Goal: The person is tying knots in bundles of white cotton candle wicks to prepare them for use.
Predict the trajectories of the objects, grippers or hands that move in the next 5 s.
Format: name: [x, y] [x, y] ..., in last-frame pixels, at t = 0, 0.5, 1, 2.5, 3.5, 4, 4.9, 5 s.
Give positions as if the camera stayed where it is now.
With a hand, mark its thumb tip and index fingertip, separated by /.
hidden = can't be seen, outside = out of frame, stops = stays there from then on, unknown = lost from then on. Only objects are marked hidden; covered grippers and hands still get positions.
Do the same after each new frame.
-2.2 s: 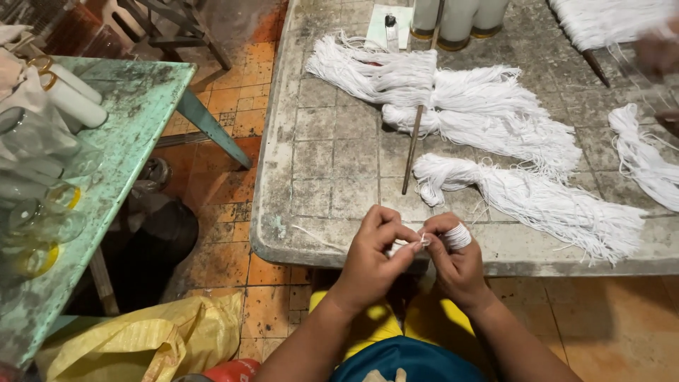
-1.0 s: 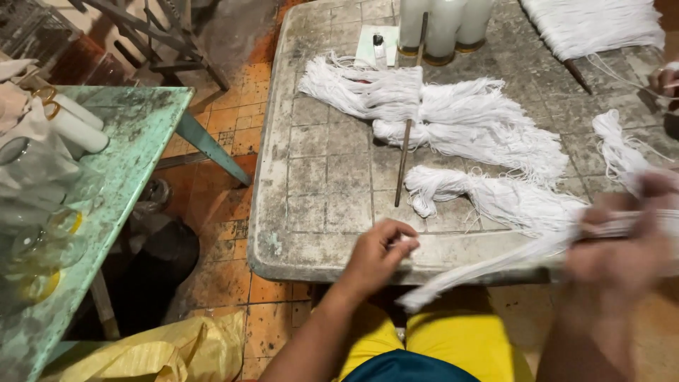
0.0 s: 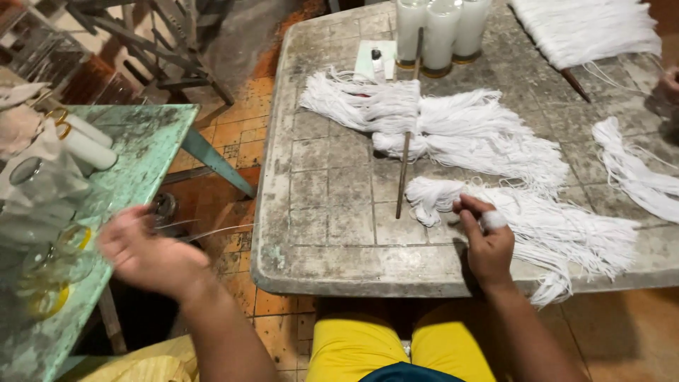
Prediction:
small bundle of white wicks: [522, 249] [454, 268] [466, 247] [471, 252] [438, 267] [427, 267] [439, 264] [437, 264]
single white wick strand: [228, 228] [334, 246] [356, 210] [370, 225] [331, 257] [323, 257] [332, 260] [332, 259]
left hand: [128, 213]/[128, 223] [387, 217]/[387, 221] [243, 202]/[237, 193] [292, 233]/[288, 230] [398, 269]/[399, 266] [394, 256]/[393, 251] [403, 262]/[402, 256] [406, 264]/[405, 257]
right hand: [461, 214]/[460, 199] [393, 250]/[391, 239] [476, 203]/[473, 205] [492, 211]/[497, 211] [404, 266]/[404, 268] [398, 268]/[400, 262] [429, 251]/[425, 263] [436, 249]/[431, 261]

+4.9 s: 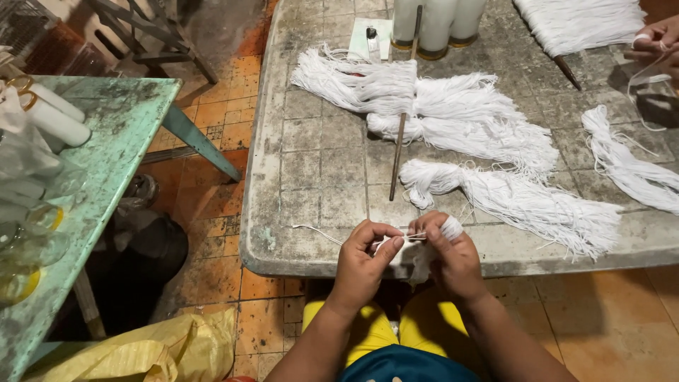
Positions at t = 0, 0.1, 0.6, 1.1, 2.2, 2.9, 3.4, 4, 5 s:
small bundle of white wicks: [437, 242] [435, 242] [476, 248] [522, 226] [479, 235] [470, 237] [465, 237] [476, 241] [475, 249]
single white wick strand: [329, 238] [330, 237] [431, 245] hidden hidden hidden hidden hidden hidden
single white wick strand: hidden hidden hidden hidden [346, 213] [370, 213] [369, 204] [366, 189] [331, 229]
left hand: [402, 239]/[401, 234] [405, 241]/[404, 235] [417, 247]/[419, 247] [409, 203]/[402, 200] [316, 186]/[326, 189] [300, 204]/[301, 196] [291, 178]/[293, 181] [287, 186]/[283, 184] [408, 250]/[405, 245]
right hand: [428, 229]/[423, 241] [435, 227]/[430, 239] [497, 246]/[495, 195] [473, 185]/[488, 155] [421, 219]/[418, 217] [479, 197]/[479, 199] [459, 219]/[458, 216] [499, 212]/[505, 195] [416, 247]/[433, 214]

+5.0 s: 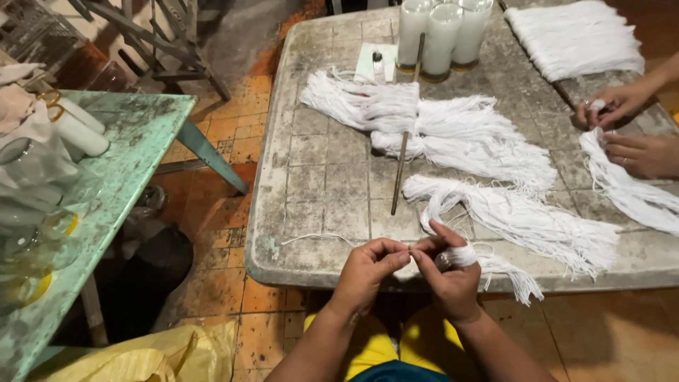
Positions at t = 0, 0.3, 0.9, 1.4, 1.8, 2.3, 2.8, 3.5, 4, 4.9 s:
small bundle of white wicks: [472, 258] [482, 258] [441, 261] [445, 260] [451, 260] [479, 271] [570, 253] [521, 254] [522, 260] [478, 278]
single white wick strand: [334, 236] [338, 240] [330, 271] [330, 273] [335, 277] [459, 253] hidden hidden hidden hidden
single white wick strand: hidden hidden hidden hidden hidden hidden hidden hidden [222, 195] [328, 229]
left hand: [408, 257]/[406, 253] [411, 252]/[409, 249] [407, 245]/[406, 242] [416, 255]/[416, 256] [413, 252]/[414, 251] [427, 261]/[427, 260] [420, 212]/[420, 212] [413, 199]/[414, 200] [178, 196]/[193, 187] [399, 220]/[389, 202]
right hand: [416, 255]/[432, 223] [433, 241]/[439, 223] [420, 253]/[420, 252] [420, 251]/[419, 249] [435, 245]/[433, 254] [516, 276]/[506, 208] [521, 220]/[522, 208] [442, 224]/[452, 183] [449, 214]/[452, 195] [403, 229]/[401, 229]

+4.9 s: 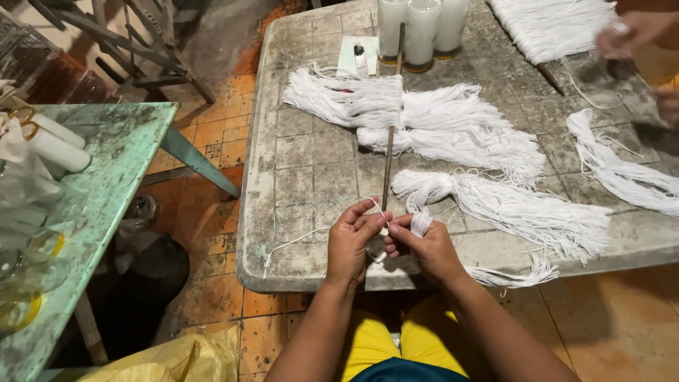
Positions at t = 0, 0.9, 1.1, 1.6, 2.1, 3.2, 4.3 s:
small bundle of white wicks: [467, 271] [465, 272] [466, 272] [465, 236] [648, 273] [469, 268] [480, 258]
single white wick strand: [313, 232] [311, 232] [310, 233] hidden hidden [398, 239] [374, 235]
left hand: [384, 218]/[373, 200] [385, 223]/[359, 188] [386, 224]/[357, 187] [342, 225]/[333, 193] [191, 162]/[185, 150] [339, 234]/[342, 240] [287, 236]/[287, 241]
right hand: [390, 226]/[388, 226] [391, 225]/[389, 229] [392, 224]/[391, 229] [473, 199]/[462, 198] [673, 197]/[664, 213] [473, 218]/[468, 220] [471, 224]/[474, 233]

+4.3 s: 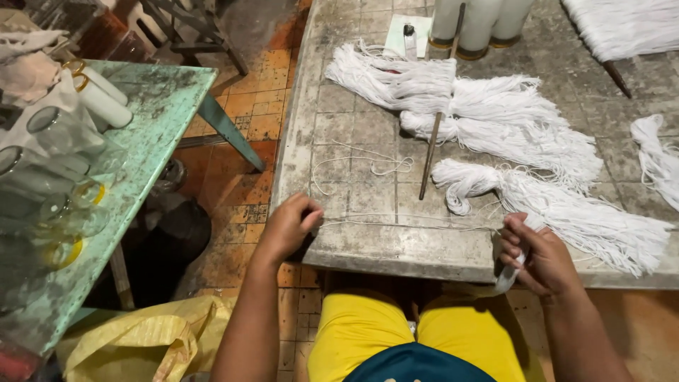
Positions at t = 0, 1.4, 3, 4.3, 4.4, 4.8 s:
small bundle of white wicks: [516, 260] [488, 252] hidden [521, 243] [528, 243] [503, 250]
single white wick strand: [408, 223] [363, 235] [397, 244] [381, 244] [380, 243] [474, 237]
left hand: [322, 214]/[321, 219] [436, 253]/[441, 243] [386, 222]/[388, 222] [463, 245]/[463, 243] stops
right hand: [510, 224]/[512, 234] [452, 249]/[461, 249] outside [478, 238]/[481, 232] [479, 239]/[482, 232] [507, 235]/[502, 243]

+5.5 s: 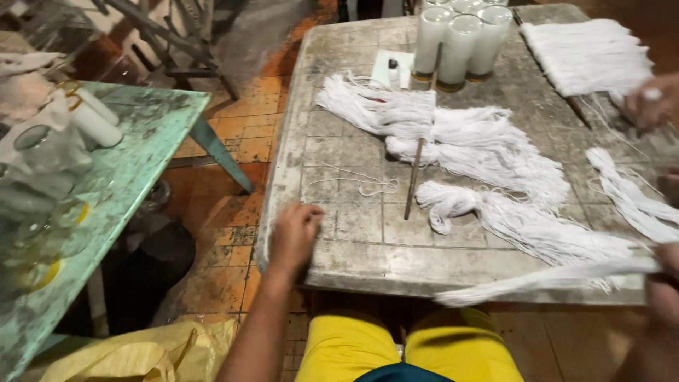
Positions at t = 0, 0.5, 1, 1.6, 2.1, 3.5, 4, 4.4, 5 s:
small bundle of white wicks: [568, 274] [429, 261] [444, 272] [523, 282] [524, 280] [451, 270] [496, 243] [484, 250] [495, 268]
single white wick strand: [355, 180] [355, 180] [369, 174] [397, 245] [430, 250] [417, 272] [411, 231] [451, 242] [418, 225]
left hand: [325, 220]/[325, 216] [389, 258]/[389, 255] [395, 253]/[411, 234] [307, 209]/[306, 216] [392, 218]/[389, 218] [407, 282]/[415, 265] [371, 219]/[369, 198] [447, 243]/[454, 237] [352, 209]/[354, 218]
right hand: outside [412, 282]/[411, 233] [424, 278]/[419, 274] [506, 240]/[496, 237] [506, 242]/[502, 245] [429, 270]/[429, 268] [467, 253]/[472, 242] [458, 237]/[465, 236] [511, 231]/[507, 235]

